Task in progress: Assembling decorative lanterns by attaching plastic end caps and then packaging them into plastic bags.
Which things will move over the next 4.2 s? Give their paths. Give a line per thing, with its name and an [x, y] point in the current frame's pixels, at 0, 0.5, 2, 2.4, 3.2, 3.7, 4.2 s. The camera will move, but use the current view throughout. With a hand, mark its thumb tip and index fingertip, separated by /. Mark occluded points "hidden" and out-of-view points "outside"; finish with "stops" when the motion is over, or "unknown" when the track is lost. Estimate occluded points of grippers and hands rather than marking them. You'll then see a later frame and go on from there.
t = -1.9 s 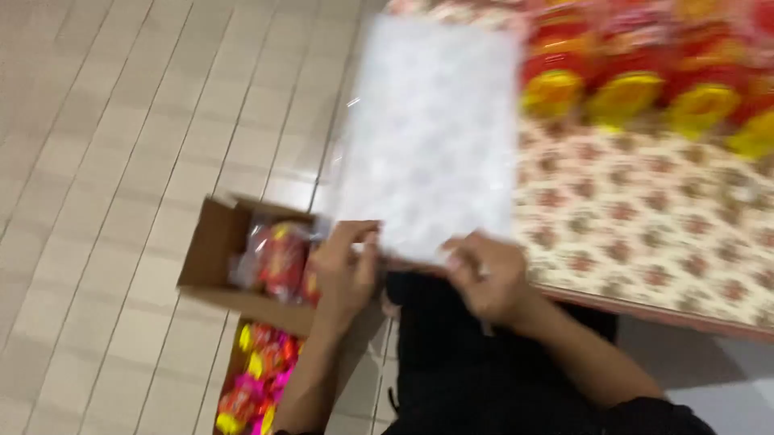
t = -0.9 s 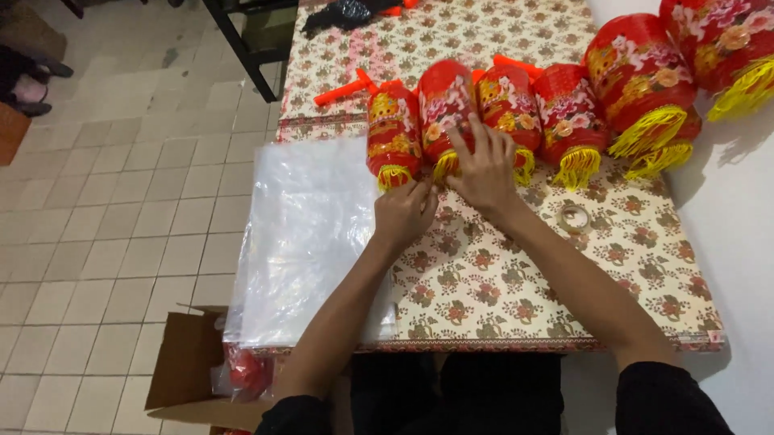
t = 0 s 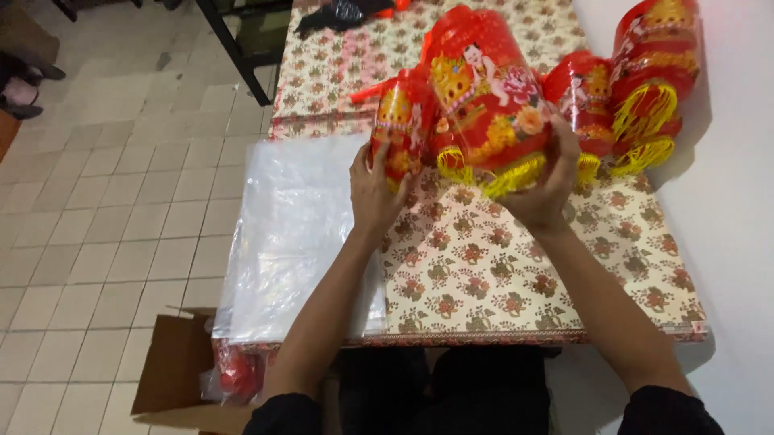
red lantern with yellow tassel: [486, 100] [530, 103] [495, 206] [507, 207] [528, 188] [523, 193] [529, 192]
orange plastic handle tube: hidden [422, 82] [398, 225] [414, 206] [405, 215] [409, 230] [418, 232]
orange heart-shaped plastic piece: hidden hidden [419, 216] [436, 221] [443, 197] [451, 216] [454, 213]
red lantern with yellow tassel: [402, 123] [398, 141] stops
left hand: [407, 174]/[387, 141] [422, 177]/[375, 134] [400, 238]/[400, 219] [415, 217]/[416, 195] [412, 224]/[409, 207] [415, 238]/[421, 224] [419, 239]/[424, 222]
right hand: [469, 167]/[550, 118] [562, 152]/[605, 111] [550, 163]/[539, 188] [550, 155]/[557, 161] [460, 220]/[462, 191] [433, 233]/[435, 212] [440, 232]/[442, 225]

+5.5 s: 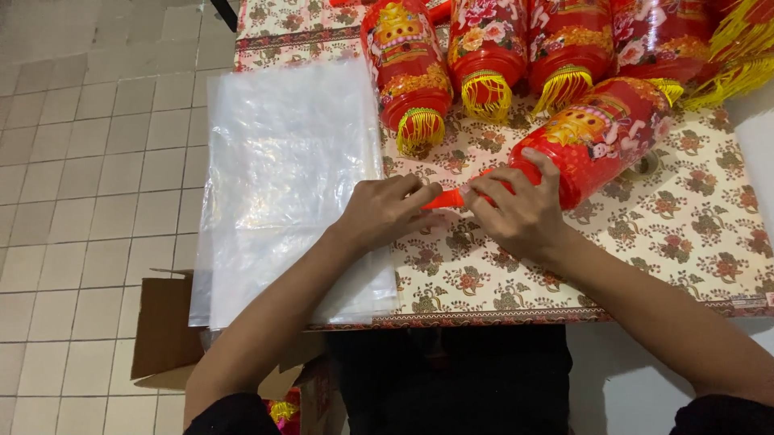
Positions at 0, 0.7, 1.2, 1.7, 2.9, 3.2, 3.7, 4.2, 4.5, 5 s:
orange plastic handle tube: [435, 201] [437, 196] [420, 180] [419, 179] [446, 219] [445, 217] [425, 221] [442, 208] stops
small orange handle cap: hidden [460, 195] [464, 193] [447, 197] [414, 164] stops
left hand: [445, 221]/[440, 190] [442, 203]/[434, 190] [428, 187]/[425, 174] [426, 193]/[424, 166] [374, 185]/[398, 154] [383, 176]/[412, 167] [444, 223]/[440, 216] [444, 219]/[449, 193] [445, 213]/[448, 192] [445, 219]/[434, 203]
right hand: [471, 185]/[475, 196] [469, 185]/[476, 196] [474, 185]/[479, 192] [450, 208]/[462, 199] [437, 236]/[448, 213] [438, 233]/[445, 218] [466, 208]/[456, 198] [461, 222]/[464, 219] [474, 224]/[461, 214] [455, 218]/[459, 215]

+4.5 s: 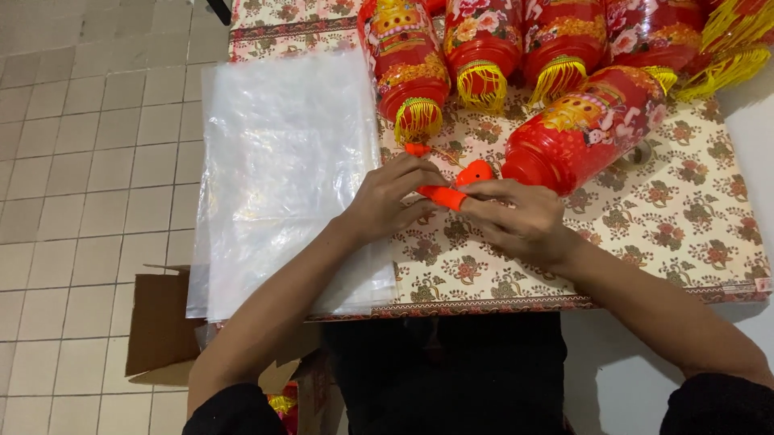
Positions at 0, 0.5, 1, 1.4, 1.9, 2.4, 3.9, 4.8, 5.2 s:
orange plastic handle tube: [443, 196] [440, 199] [446, 200] [436, 192] [444, 180] [457, 194] [377, 153] [401, 160] [413, 172]
small orange handle cap: [417, 150] [417, 150] [417, 150] [417, 150] [417, 150] [417, 150] [411, 152] [450, 146] [446, 165]
left hand: [444, 203]/[447, 183] [444, 210]/[433, 194] [450, 211]/[450, 190] [446, 200]/[454, 181] [428, 189]/[425, 174] [428, 174]/[427, 169] [355, 123]/[363, 106] [420, 170]/[422, 137] [429, 185]/[437, 153]
right hand: [473, 214]/[461, 204] [455, 208]/[459, 205] [475, 213]/[467, 205] [463, 204]/[464, 198] [473, 191]/[478, 177] [461, 199]/[470, 178] [429, 176]/[415, 150] [464, 149]/[452, 130] [455, 170]/[448, 155]

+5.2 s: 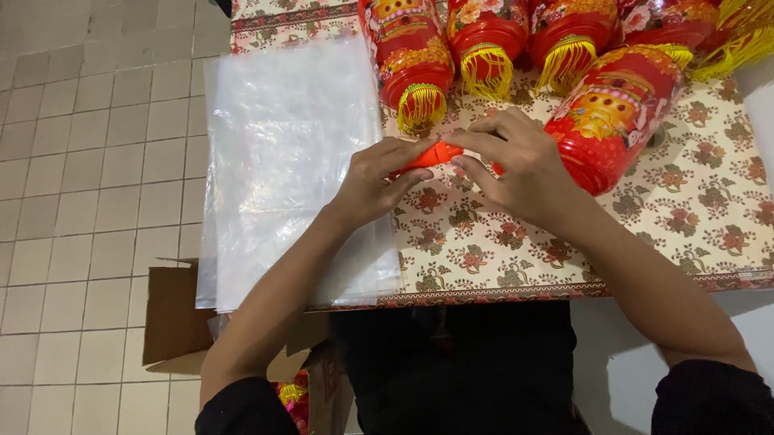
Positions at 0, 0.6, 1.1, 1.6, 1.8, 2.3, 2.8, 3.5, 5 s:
orange plastic handle tube: [416, 160] [413, 171] [415, 162] [416, 158] [415, 161] [415, 161] [413, 165] [417, 167] [408, 182]
small orange handle cap: [449, 151] [441, 165] [450, 153] [453, 150] [455, 151] [455, 157] [454, 159] [454, 164] [407, 181]
left hand: [433, 173]/[440, 140] [430, 172]/[443, 148] [430, 170]/[429, 154] [432, 177]/[415, 148] [424, 166]/[425, 156] [431, 168]/[427, 148] [431, 179]/[427, 152] [435, 178]/[432, 156] [440, 180]/[439, 177]
right hand: [459, 157]/[452, 141] [455, 170]/[445, 162] [460, 160]/[457, 147] [464, 158]/[459, 141] [464, 160]/[457, 144] [460, 166]/[459, 150] [456, 165]/[461, 150] [452, 161]/[465, 157] [455, 174]/[465, 155]

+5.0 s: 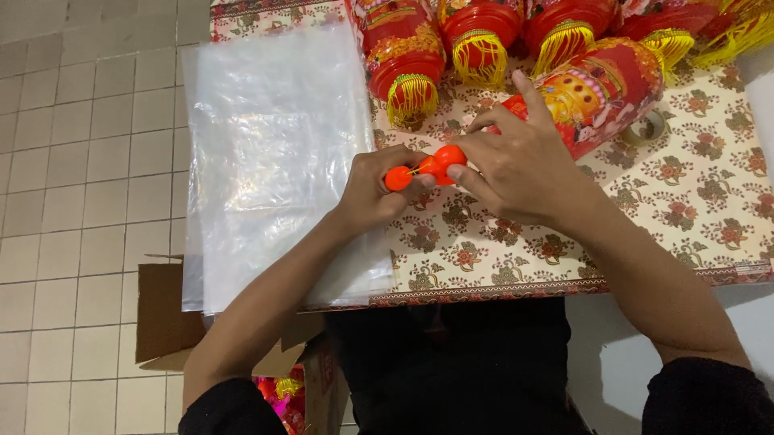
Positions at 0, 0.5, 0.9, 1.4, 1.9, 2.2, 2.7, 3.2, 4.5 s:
orange plastic handle tube: [399, 179] [395, 180] [398, 190] [398, 206] [399, 216] [402, 190] [394, 189] [373, 147] [377, 153]
small orange handle cap: [398, 179] [404, 175] [406, 188] [415, 210] [414, 222] [418, 193] [414, 189] [381, 130] [388, 137]
orange heart-shaped plastic piece: [449, 163] [445, 171] [448, 171] [445, 174] [447, 176] [450, 162] [443, 171] [416, 153] [429, 152]
left hand: [433, 177]/[432, 173] [432, 175]/[422, 191] [435, 188]/[442, 171] [437, 185]/[433, 166] [427, 176]/[432, 167] [430, 185]/[428, 151] [439, 194]/[433, 157] [403, 152]/[411, 131] [417, 158]/[410, 142]
right hand: [448, 170]/[458, 149] [447, 158]/[442, 144] [454, 162]/[441, 149] [449, 171]/[439, 151] [445, 189]/[442, 141] [447, 186]/[462, 145] [449, 162]/[462, 167] [443, 159]/[440, 145] [449, 156]/[457, 154]

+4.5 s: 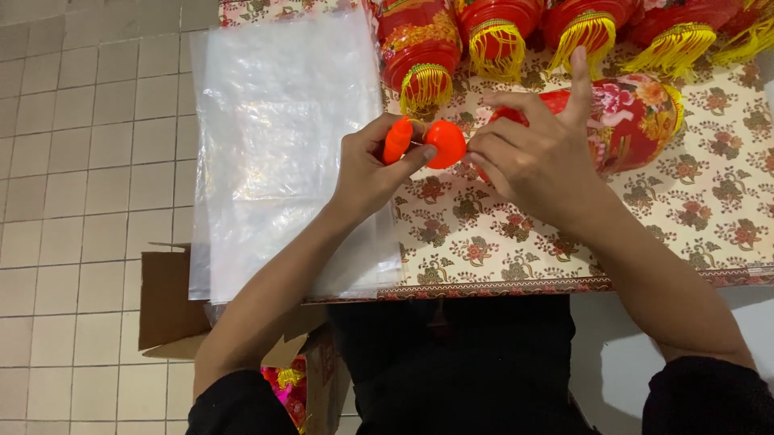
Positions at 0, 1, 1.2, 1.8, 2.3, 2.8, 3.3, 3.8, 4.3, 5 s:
red lantern with yellow tassel: [587, 127] [587, 127] [587, 127] [587, 127] [570, 122] [555, 119] [545, 114] [545, 121] [541, 119] [548, 99]
orange plastic handle tube: [395, 143] [388, 161] [390, 163] [391, 168] [406, 177] [432, 227] stops
small orange handle cap: [402, 128] [388, 159] [392, 161] [381, 145] [374, 136] hidden hidden hidden hidden hidden
orange heart-shaped plastic piece: [444, 144] [459, 156] [459, 157] [445, 132] [441, 110] [442, 155] [431, 168] stops
left hand: [431, 149]/[424, 133] [433, 151]/[433, 149] [438, 155]/[436, 151] [433, 147]/[430, 117] [408, 123]/[409, 107] [428, 141]/[432, 102] [443, 155]/[444, 149] [434, 151]/[438, 147] [426, 145]/[429, 147] [431, 142]/[430, 130]
right hand: [463, 149]/[471, 147] [455, 167]/[457, 134] [453, 169]/[457, 136] [481, 162]/[485, 90] [533, 183]/[532, 75] [529, 186]/[525, 80] [483, 190]/[482, 105] [471, 195]/[469, 123] [463, 194]/[468, 117] [446, 166]/[463, 115]

